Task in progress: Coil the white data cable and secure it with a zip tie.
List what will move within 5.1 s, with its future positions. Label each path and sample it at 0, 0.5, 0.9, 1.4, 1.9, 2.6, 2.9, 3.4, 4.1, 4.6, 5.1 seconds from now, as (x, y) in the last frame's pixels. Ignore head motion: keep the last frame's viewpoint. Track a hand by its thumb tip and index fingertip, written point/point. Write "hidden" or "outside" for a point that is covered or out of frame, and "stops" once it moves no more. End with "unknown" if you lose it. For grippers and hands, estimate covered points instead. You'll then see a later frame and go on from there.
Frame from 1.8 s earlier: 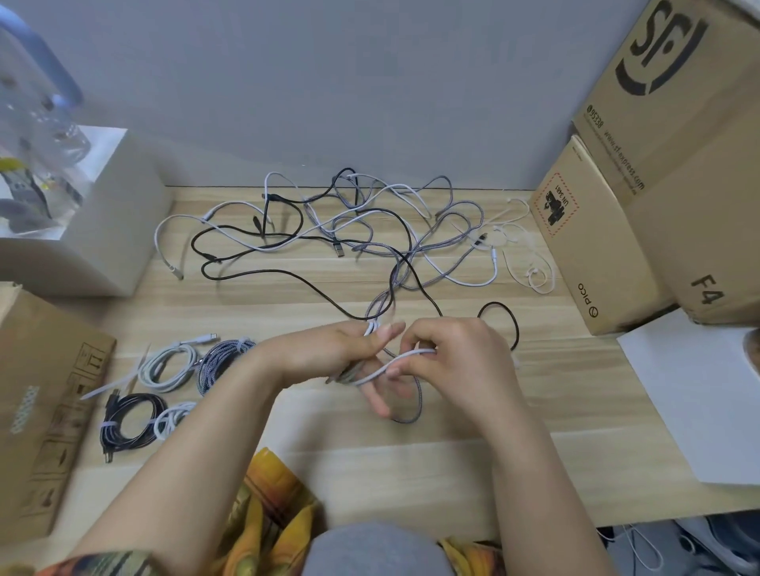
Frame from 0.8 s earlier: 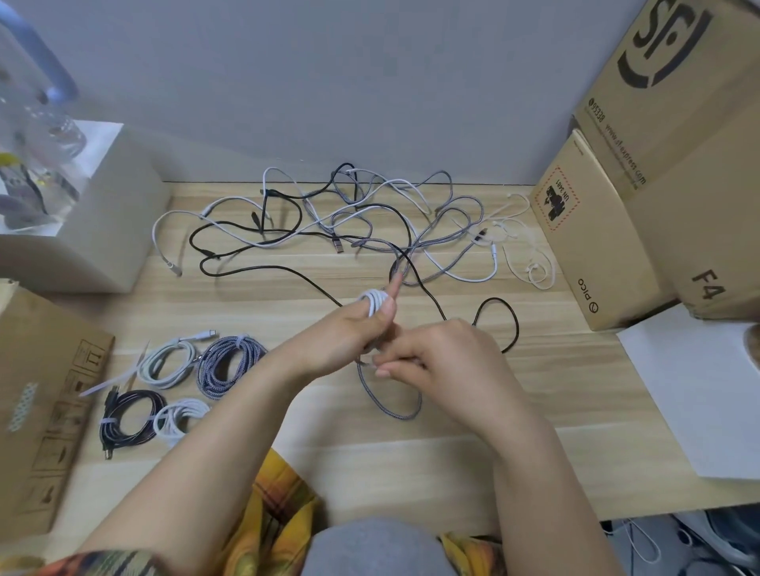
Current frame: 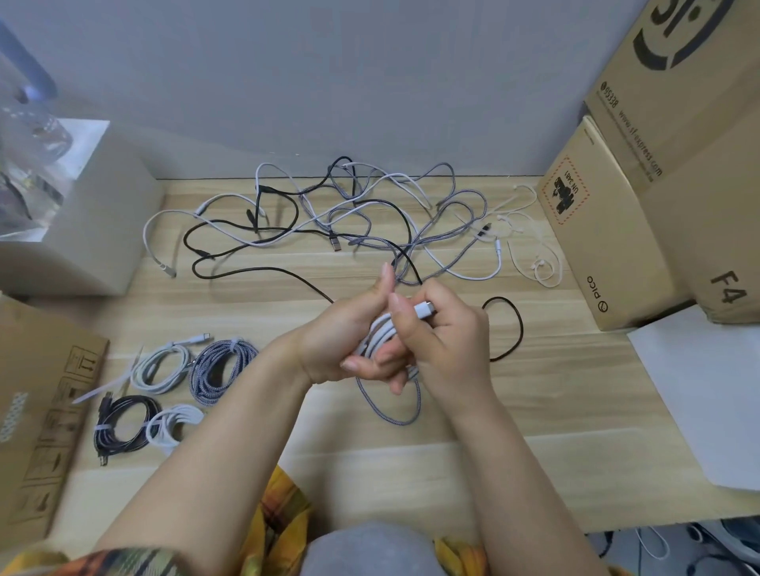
white data cable: (380, 333) (424, 284) (434, 292) (426, 294) (414, 297) (378, 302) (399, 297) (387, 293) (373, 280) (373, 282) (395, 303)
translucent white zip tie: (547, 264) (547, 264) (547, 264) (549, 252) (532, 252) (410, 331) (386, 313) (360, 302) (362, 307) (364, 307) (371, 301)
left hand: (404, 261)/(392, 359) (397, 247)/(406, 316) (437, 251)/(443, 300) (406, 272)/(413, 291) (390, 275)/(400, 295) (360, 284)/(374, 312) (397, 302)/(396, 298) (390, 292)/(403, 263) (370, 283)/(382, 256) (373, 284)/(386, 254) (392, 311)/(407, 290)
right hand: (389, 295)/(408, 327) (404, 259)/(424, 288) (445, 246)/(456, 281) (516, 273)/(522, 269) (532, 279)/(528, 263) (418, 291)/(420, 300) (400, 311)/(399, 323) (392, 312)/(384, 317) (383, 324)/(378, 340) (384, 323)/(384, 342) (376, 305)/(383, 297)

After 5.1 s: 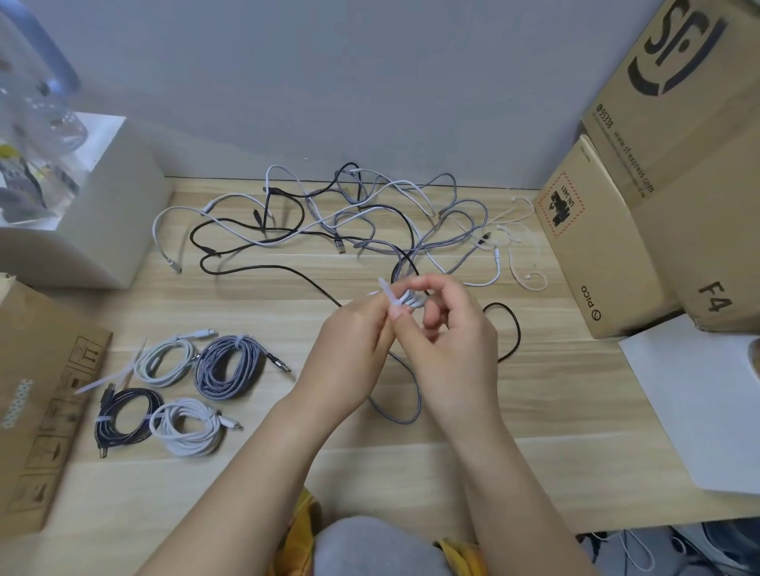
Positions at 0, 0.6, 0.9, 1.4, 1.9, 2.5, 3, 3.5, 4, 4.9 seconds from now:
white data cable: (407, 299) (376, 298) (374, 301) (375, 297) (392, 306) (401, 310) (397, 308) (393, 313) (411, 297) (391, 308)
translucent white zip tie: (389, 293) (372, 307) (372, 315) (387, 323) (390, 319) (396, 319) (400, 315) (409, 309) (404, 311) (429, 318)
left hand: (406, 306)/(418, 288) (375, 307)/(382, 301) (364, 307)/(376, 261) (372, 295)/(384, 278) (386, 305)/(398, 282) (398, 306)/(416, 290) (398, 302)/(409, 292) (428, 307)/(417, 333) (404, 276)/(396, 337) (378, 307)/(409, 314)
right hand: (392, 299)/(400, 291) (373, 301)/(374, 314) (349, 320)/(385, 362) (403, 344)/(383, 343) (386, 326)/(380, 342) (388, 319)/(382, 371) (398, 327)/(399, 347) (391, 321)/(407, 357) (393, 325)/(408, 353) (490, 284)/(460, 328)

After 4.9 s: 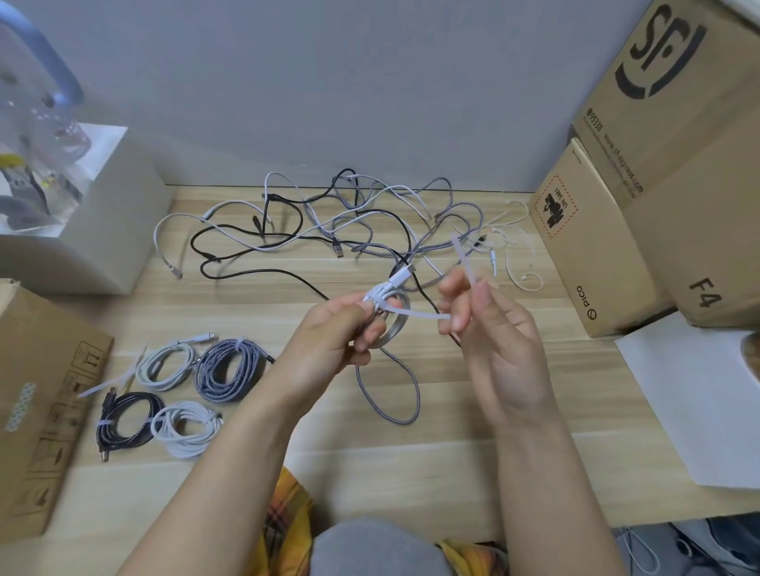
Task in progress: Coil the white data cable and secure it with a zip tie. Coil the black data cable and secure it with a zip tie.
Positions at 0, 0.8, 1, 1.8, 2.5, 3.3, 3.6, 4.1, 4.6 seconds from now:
white data cable: (387, 306) (397, 311) (400, 312) (372, 336) (376, 357) (288, 418) (282, 419) (290, 419) (290, 419)
black data cable: (380, 247) (380, 247) (380, 247) (380, 247) (380, 247) (380, 247) (380, 247) (387, 249) (398, 242)
translucent white zip tie: (423, 315) (405, 329) (405, 315) (395, 349) (376, 340) (305, 405) (298, 406) stops
left hand: (374, 306)/(405, 312) (384, 314)/(390, 315) (388, 313)/(405, 315) (392, 341)/(396, 342) (405, 364)/(399, 372) (284, 422)/(278, 396) (277, 418)/(260, 394) (409, 388)/(405, 342) (417, 370)/(403, 344)
right hand: (479, 279)/(452, 323) (417, 312)/(418, 326) (413, 311)/(415, 327) (390, 323)/(390, 323) (379, 354)/(373, 307) (301, 416)/(292, 391) (290, 414)/(290, 387) (457, 349)/(457, 325) (445, 338)/(442, 336)

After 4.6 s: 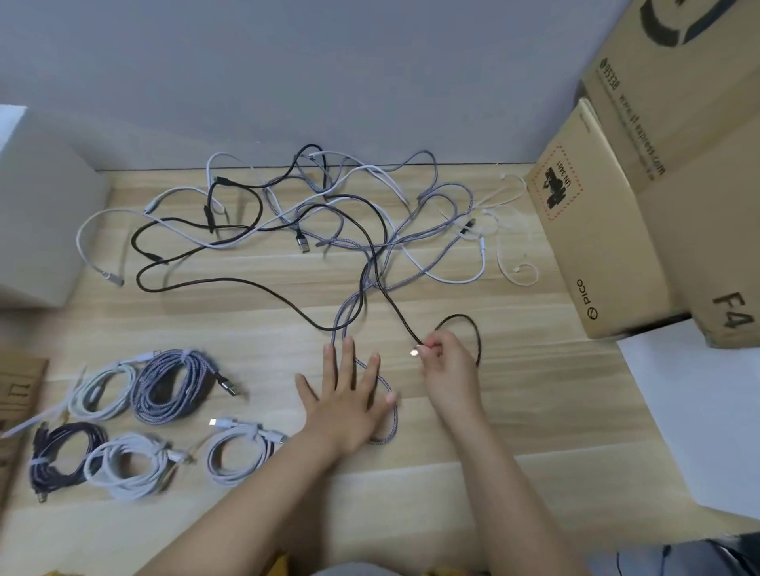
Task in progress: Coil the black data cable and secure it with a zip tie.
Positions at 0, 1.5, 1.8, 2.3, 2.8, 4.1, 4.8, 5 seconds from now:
black data cable: (366, 238) (302, 339) (306, 325) (380, 304) (346, 359) (395, 496) (377, 389) (366, 382)
left hand: (390, 387)/(376, 353) (240, 193)/(242, 194) (197, 123)/(205, 129) (292, 224)/(296, 224) (267, 259)/(255, 259) (307, 304)/(351, 269) (361, 374)/(384, 380) (351, 392)/(384, 431)
right hand: (421, 349)/(417, 349) (343, 456)/(333, 448) (392, 442)/(364, 444) (412, 383)/(387, 357) (337, 374)/(314, 384) (331, 384)/(319, 410) (339, 415)/(354, 400) (371, 380)/(374, 394)

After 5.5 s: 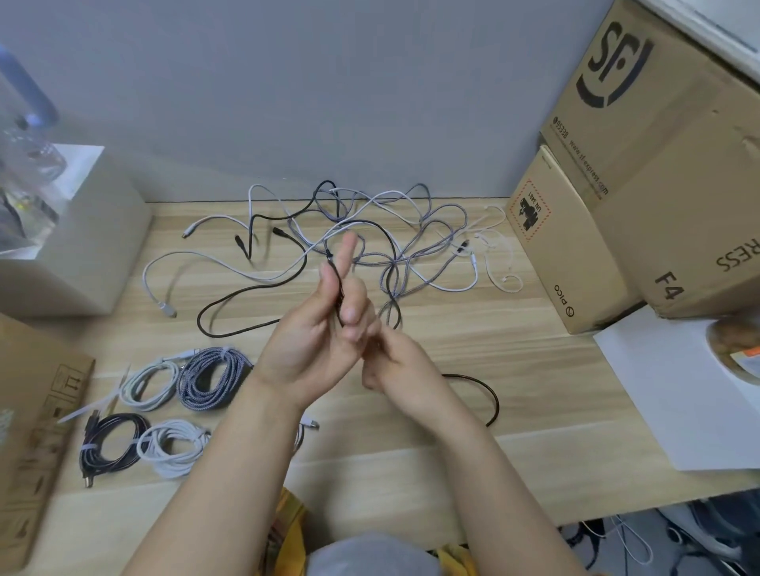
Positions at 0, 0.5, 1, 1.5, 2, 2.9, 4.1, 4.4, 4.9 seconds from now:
black data cable: (340, 297) (358, 308) (348, 342) (367, 316) (371, 357) (350, 298) (358, 302) (390, 331) (399, 327)
left hand: (346, 262)/(370, 228) (383, 318)/(374, 260) (366, 309)/(385, 358) (359, 271)/(363, 242) (382, 329)/(391, 368) (367, 310)/(375, 321) (377, 303)/(396, 304) (394, 286)/(386, 347) (412, 272)/(405, 336)
right hand: (354, 345)/(338, 353) (344, 368)/(360, 375) (393, 307)/(390, 309) (373, 349)/(392, 371) (394, 340)/(418, 341) (364, 356)/(370, 358) (357, 359)/(364, 360) (374, 341)/(397, 327) (421, 290)/(409, 330)

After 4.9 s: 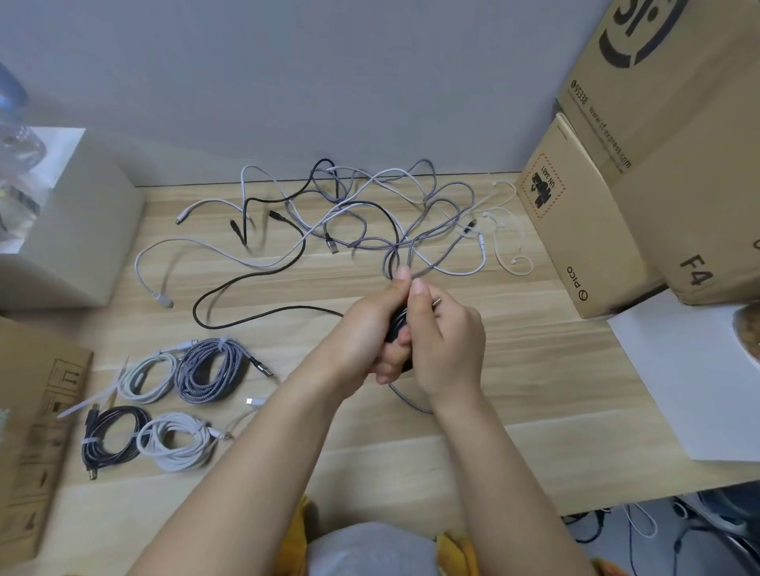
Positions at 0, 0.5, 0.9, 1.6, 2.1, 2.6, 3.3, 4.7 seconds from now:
black data cable: (398, 324) (432, 313) (425, 280) (399, 290) (362, 297) (373, 303) (386, 312) (405, 301)
translucent white zip tie: (511, 270) (511, 270) (511, 270) (518, 270) (387, 335) (385, 350) (412, 340) (395, 423)
left hand: (412, 263)/(404, 334) (436, 284)/(446, 313) (408, 261)/(410, 285) (382, 274)/(384, 297) (355, 286)/(371, 315) (363, 291)/(395, 322) (377, 296)/(385, 339) (400, 301)/(398, 287)
right hand: (421, 284)/(408, 327) (460, 266)/(433, 276) (479, 224)/(474, 232) (500, 289)/(504, 294) (388, 331)/(401, 321) (398, 335)/(391, 284) (430, 333)/(440, 287) (400, 322)/(413, 355)

